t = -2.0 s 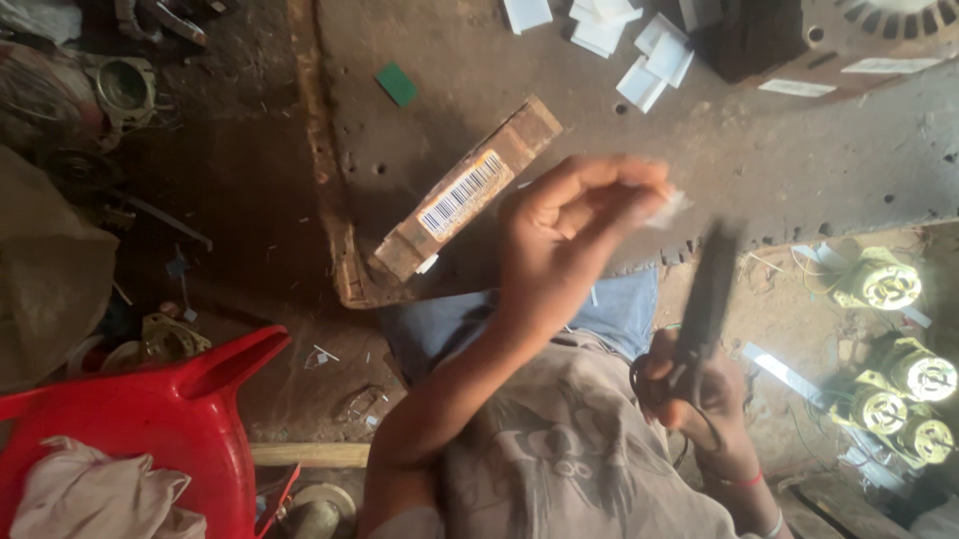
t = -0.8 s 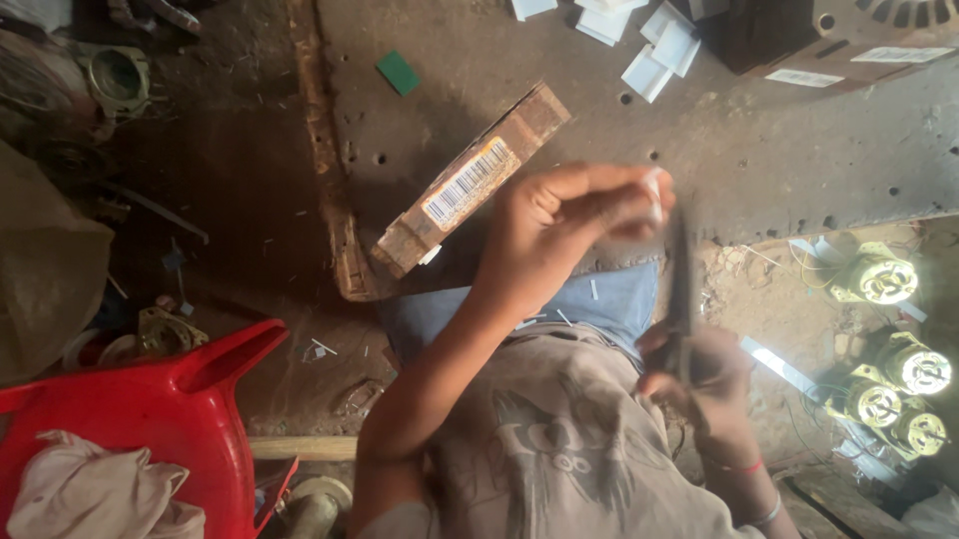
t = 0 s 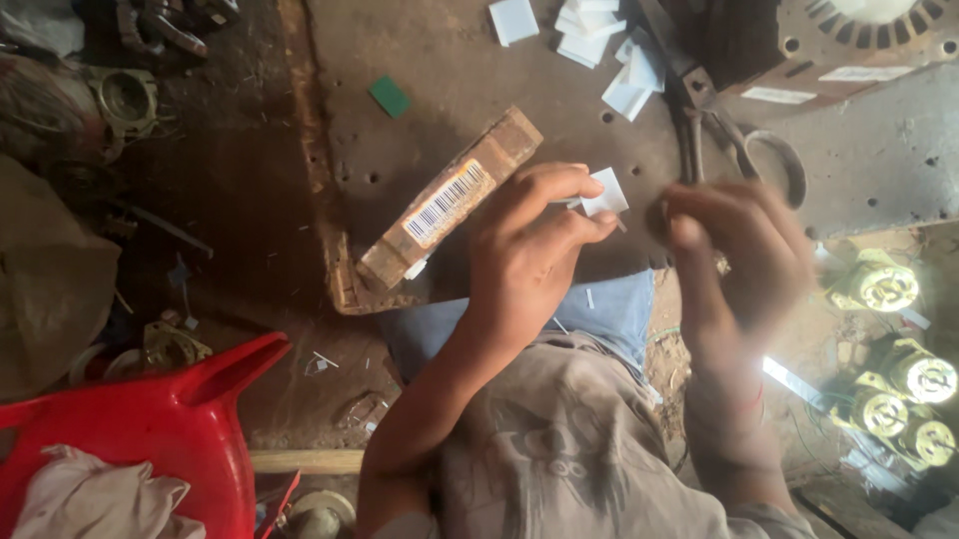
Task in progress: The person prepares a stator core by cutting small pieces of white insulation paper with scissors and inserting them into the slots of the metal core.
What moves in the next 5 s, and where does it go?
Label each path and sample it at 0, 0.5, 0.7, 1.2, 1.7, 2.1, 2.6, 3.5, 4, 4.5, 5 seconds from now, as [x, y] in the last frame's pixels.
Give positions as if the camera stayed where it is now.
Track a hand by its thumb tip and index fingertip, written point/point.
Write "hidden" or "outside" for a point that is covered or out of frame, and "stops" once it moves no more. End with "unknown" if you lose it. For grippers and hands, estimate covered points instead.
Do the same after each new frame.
large metal scissors: [695, 93] [695, 93] [695, 93] [695, 93] [695, 93] [695, 93] [695, 93] [712, 89] [797, 170] [670, 347] [670, 358]
white insulation paper piece: [604, 193] [621, 255] [604, 295] [515, 292] hidden hidden hidden hidden hidden hidden hidden
white insulation paper piece: [626, 96] [626, 96] [626, 96] [626, 96] [626, 96] [626, 96] [626, 96] [638, 81] [650, 138] [663, 203] [662, 251]
left hand: [602, 221]/[598, 225] [591, 262]/[599, 240] [590, 325]/[600, 302] [514, 353]/[493, 319] [396, 303]/[403, 181] [406, 294]/[412, 182] [412, 288]/[406, 178] [640, 166]/[648, 119] [656, 137]/[673, 95] [636, 201]/[665, 181] [650, 248]/[669, 225]
right hand: [674, 209]/[676, 185] [624, 262]/[637, 252] [629, 314]/[626, 304] [534, 305]/[541, 284] [484, 246]/[484, 244] [461, 247]/[479, 240] [482, 225]/[512, 234] [742, 192]/[739, 175] [779, 279]/[778, 257] [709, 433]/[634, 385] [686, 434]/[638, 393]

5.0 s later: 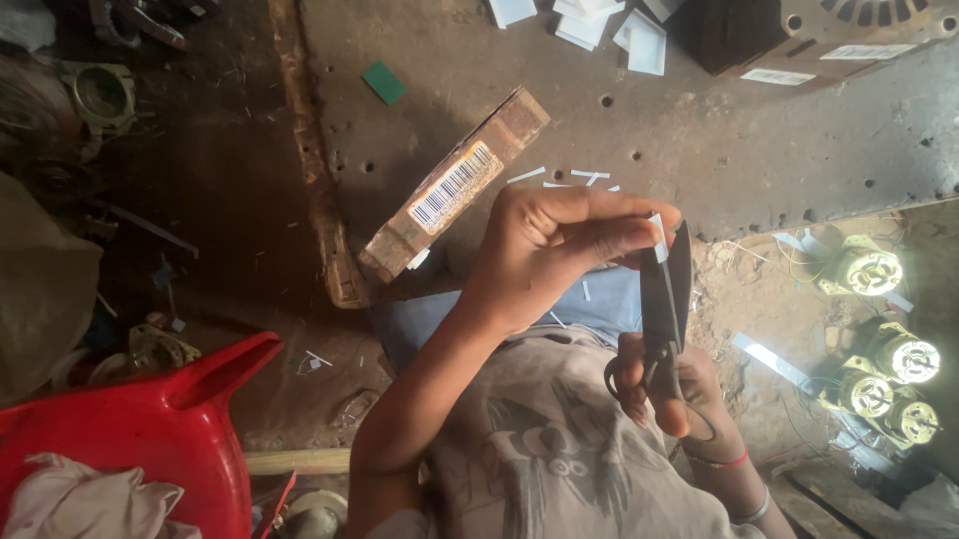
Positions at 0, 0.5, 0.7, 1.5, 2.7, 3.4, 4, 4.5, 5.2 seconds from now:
large metal scissors: [664, 344] [681, 319] [682, 326] [662, 342] [701, 88] stops
white insulation paper piece: [658, 237] [634, 179] [631, 168] [660, 223] [621, 208] [565, 309] hidden hidden hidden
left hand: [644, 234]/[663, 211] [636, 171]/[634, 133] [635, 179]/[638, 153] [647, 231]/[663, 206] [607, 239]/[619, 225] [576, 335]/[561, 308] [331, 300]/[366, 165] [362, 303]/[414, 166] [368, 299]/[410, 161]
right hand: [681, 419]/[632, 381] [647, 379]/[636, 349] [664, 396]/[632, 357] [652, 410]/[625, 375] [654, 202]/[663, 185] [587, 323]/[586, 306] [491, 232]/[481, 227] [486, 225]/[482, 223] [492, 217]/[514, 219]

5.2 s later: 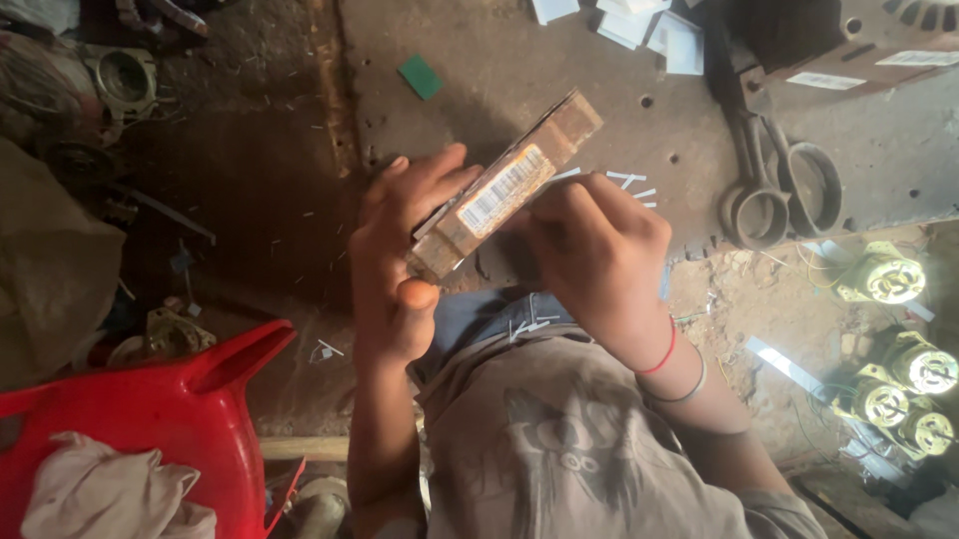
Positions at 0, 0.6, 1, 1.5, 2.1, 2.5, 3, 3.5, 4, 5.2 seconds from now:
large metal scissors: [754, 91] [742, 127] [741, 162] [742, 257] [702, 349] [687, 358] [672, 345] [685, 357] [678, 347] [749, 144]
white insulation paper piece: [683, 51] [683, 51] [683, 51] [692, 108] [703, 180] [699, 237] [700, 242] [678, 229] [691, 217] [671, 263]
left hand: [411, 296]/[447, 154] [407, 311]/[417, 161] [654, 258]/[680, 215] [691, 184]/[682, 169] [704, 197]/[715, 161] [675, 230]/[695, 201] [681, 236]/[697, 212] [670, 210]/[677, 194] [673, 228]/[689, 203] [649, 301]/[659, 255]
right hand: [523, 215]/[547, 219] [733, 190]/[753, 190] [734, 271]/[757, 249] [699, 331]/[707, 289] [712, 424]/[651, 375] [717, 433]/[646, 391] [631, 409]/[643, 389] [688, 434]/[644, 389] [677, 419]/[636, 383] [675, 274]/[682, 258]

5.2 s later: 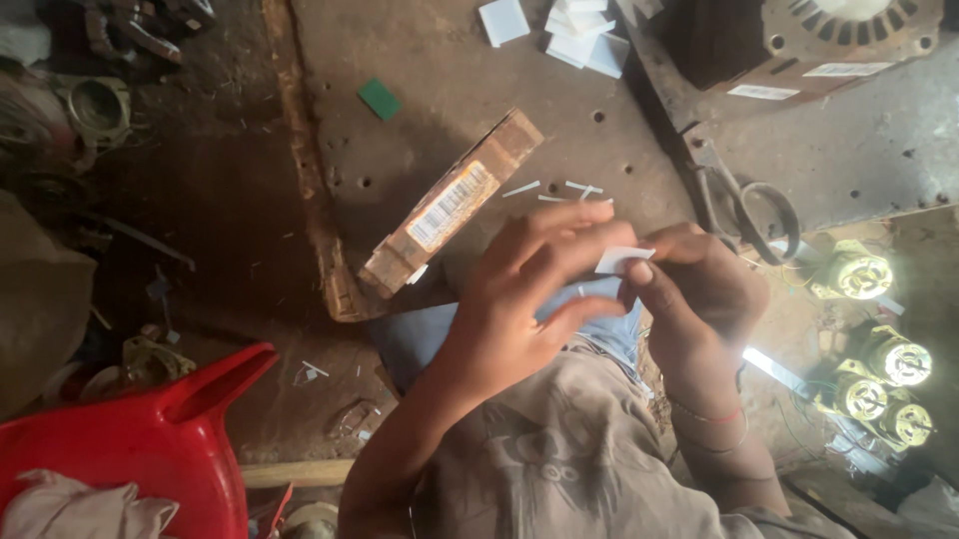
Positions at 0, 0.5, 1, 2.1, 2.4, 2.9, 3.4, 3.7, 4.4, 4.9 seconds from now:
large metal scissors: [700, 147] [700, 147] [700, 147] [700, 147] [700, 147] [700, 147] [700, 147] [700, 147] [700, 212] [670, 326]
white insulation paper piece: [623, 260] [574, 322] [475, 235] hidden hidden hidden hidden hidden hidden hidden
white insulation paper piece: [607, 55] [607, 55] [607, 55] [607, 55] [607, 55] [607, 55] [607, 55] [607, 55] [607, 55] [620, 181]
left hand: [609, 299]/[613, 254] [586, 356]/[576, 323] [451, 288]/[343, 198] [466, 279]/[373, 171] [463, 281]/[378, 170] [462, 281]/[385, 168] [457, 260]/[382, 167] [455, 262]/[377, 159] [593, 157]/[615, 88] [632, 196]/[649, 162]
right hand: [635, 272]/[640, 256] [601, 334]/[599, 316] [502, 251]/[488, 230] [496, 238]/[490, 230] [477, 244]/[486, 235] [501, 216]/[501, 199] [493, 227]/[507, 225] [485, 230]/[500, 228] [675, 312]/[714, 271] [674, 411]/[634, 365]

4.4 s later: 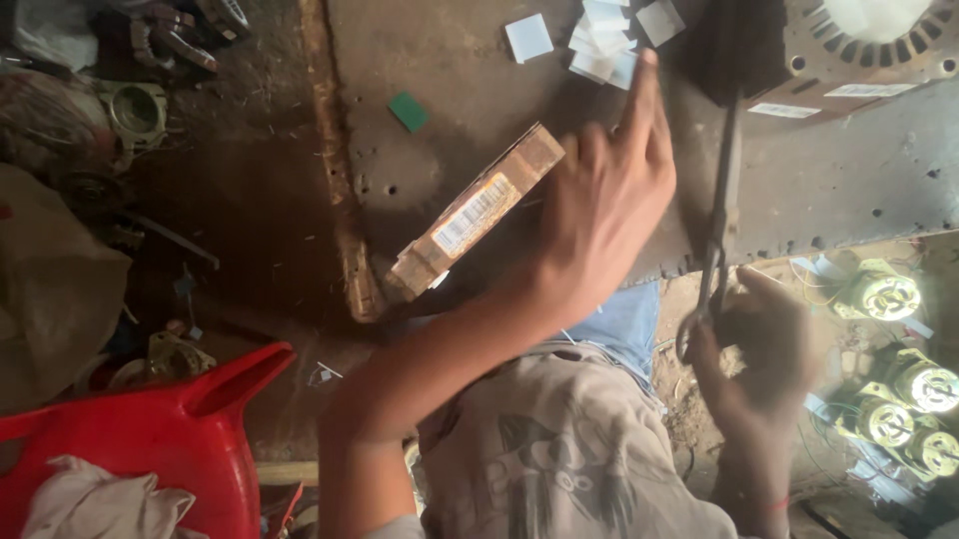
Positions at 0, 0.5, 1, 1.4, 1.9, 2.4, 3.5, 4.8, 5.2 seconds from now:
large metal scissors: [721, 225] [687, 337] [678, 361] [676, 362] [668, 354] [673, 362] [758, 281] [732, 169] [732, 169]
white insulation paper piece: [625, 69] [641, 190] [672, 231] [674, 249] [670, 233] [652, 214] [610, 214] [579, 308] hidden
left hand: [615, 167]/[640, 100] [653, 206]/[672, 173] [652, 233]/[666, 209] [655, 246]/[669, 227] [654, 240]/[667, 217] [642, 212]/[646, 196] [607, 225]/[628, 199] [582, 333]/[572, 311] [369, 184]/[372, 172]
right hand: [693, 323]/[734, 283] [689, 423]/[650, 375] [705, 438]/[644, 394] [700, 438]/[645, 395] [645, 420]/[643, 392] [679, 434]/[642, 393] [697, 348]/[736, 303] [585, 336]/[591, 299] [524, 240]/[507, 220]

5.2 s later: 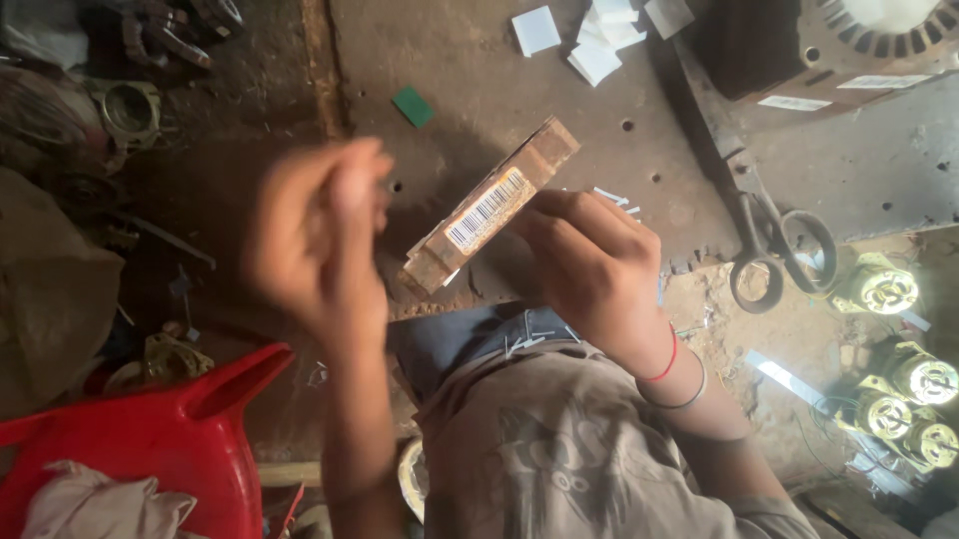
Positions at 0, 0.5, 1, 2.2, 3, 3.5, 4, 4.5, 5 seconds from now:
large metal scissors: [740, 168] [740, 168] [740, 168] [740, 168] [747, 258] [713, 314] [678, 368] [671, 360] [676, 358]
white insulation paper piece: hidden hidden hidden [600, 140] hidden hidden [638, 236] [648, 245] [658, 249]
left hand: [378, 182]/[380, 169] [476, 177]/[487, 167] [470, 174]/[486, 169] [419, 166]/[421, 147] [603, 208]/[625, 157] [613, 194]/[645, 162] [624, 217]/[646, 201] [637, 247]/[649, 213] [646, 254]/[658, 221]
right hand: [532, 237]/[516, 218] [526, 231]/[546, 222] [544, 229]/[567, 227] [637, 189]/[623, 168] [693, 346]/[720, 307] [676, 374]/[657, 356] [726, 454]/[640, 413] [694, 435]/[636, 399] [696, 434]/[639, 399]

